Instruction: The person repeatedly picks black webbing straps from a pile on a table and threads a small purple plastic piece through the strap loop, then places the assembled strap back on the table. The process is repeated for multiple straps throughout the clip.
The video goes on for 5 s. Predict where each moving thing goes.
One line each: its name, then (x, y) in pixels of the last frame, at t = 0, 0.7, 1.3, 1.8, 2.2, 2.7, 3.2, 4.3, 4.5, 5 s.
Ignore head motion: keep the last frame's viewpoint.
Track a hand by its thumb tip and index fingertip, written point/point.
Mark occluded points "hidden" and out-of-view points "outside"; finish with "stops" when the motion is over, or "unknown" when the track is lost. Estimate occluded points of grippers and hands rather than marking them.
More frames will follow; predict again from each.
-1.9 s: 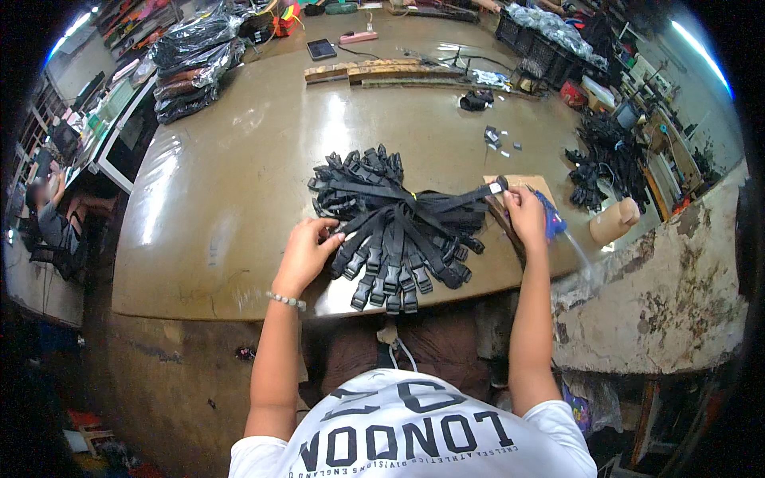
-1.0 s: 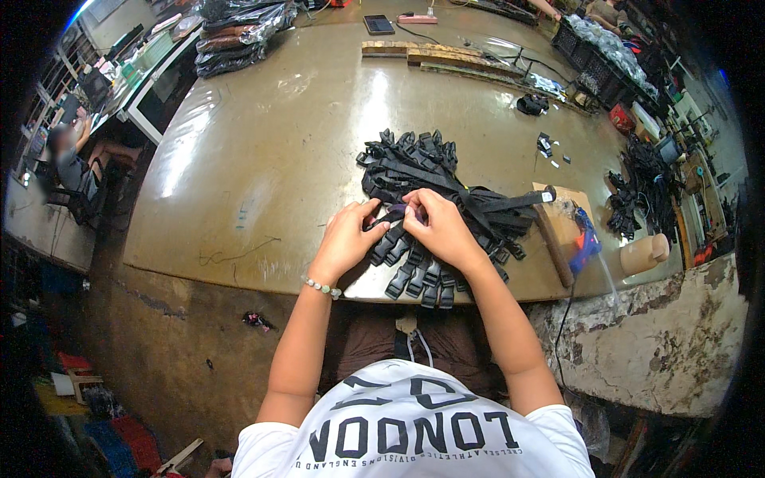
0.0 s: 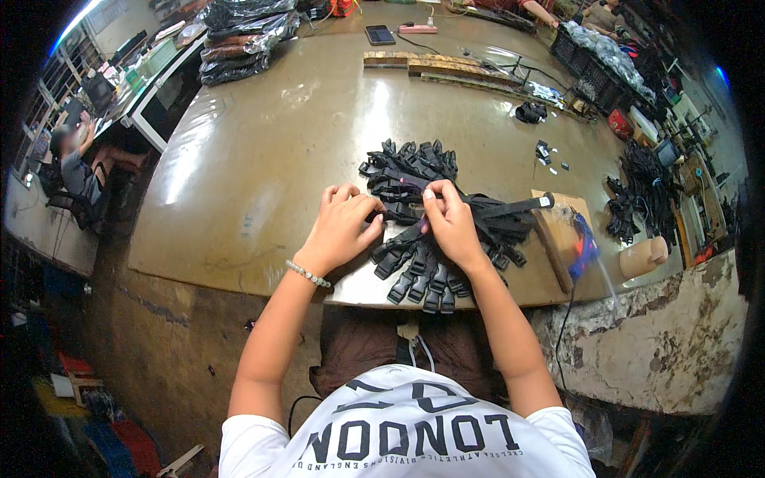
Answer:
small purple plastic tool: (414, 183) (412, 195) (402, 222) (411, 211) (409, 206) (405, 233) (403, 239) (420, 218) (421, 220) (437, 204)
black webbing strap with buckle: hidden (395, 231) (389, 228) (377, 229) (385, 226) (376, 244) (375, 247) hidden hidden (391, 220)
left hand: (378, 222)/(377, 212) (389, 236)/(388, 227) (381, 221)/(374, 219) (339, 207)/(333, 213) (374, 229)/(365, 217) (384, 250)/(378, 240) (386, 255)/(378, 246) (402, 224)/(397, 220) (401, 222)/(393, 221) (349, 197)/(336, 208)
right hand: (425, 194)/(426, 197) (420, 202)/(416, 207) (406, 230)/(410, 230) (414, 218)/(415, 219) (416, 215)/(419, 218) (413, 242)/(418, 236) (409, 248)/(417, 242) (426, 229)/(432, 226) (425, 230)/(432, 228) (438, 216)/(438, 222)

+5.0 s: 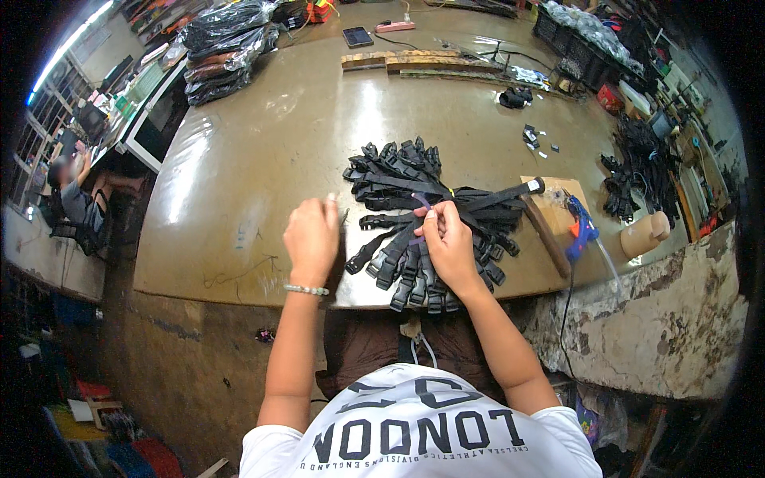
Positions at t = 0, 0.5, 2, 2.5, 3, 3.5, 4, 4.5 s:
small purple plastic tool: (422, 201) (405, 217) (422, 199) (410, 217) (413, 207) (409, 208) (406, 210) (414, 210)
left hand: (336, 202)/(325, 214) (388, 234)/(382, 222) (405, 214)/(394, 211) (387, 214)/(382, 213) (380, 203)/(373, 209) (389, 210)/(383, 206) (389, 209)/(383, 209) (372, 201)/(369, 205)

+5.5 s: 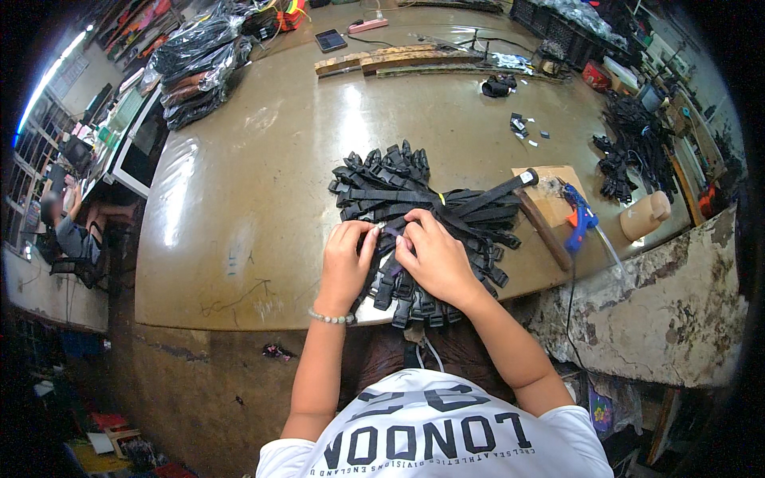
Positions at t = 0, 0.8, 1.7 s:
small purple plastic tool: (398, 235) (403, 219) (419, 176)
left hand: (368, 232)/(363, 225) (390, 250)/(380, 233) (367, 222)/(358, 205)
right hand: (401, 240)/(412, 239) (431, 215)/(431, 218) (431, 181)/(426, 190)

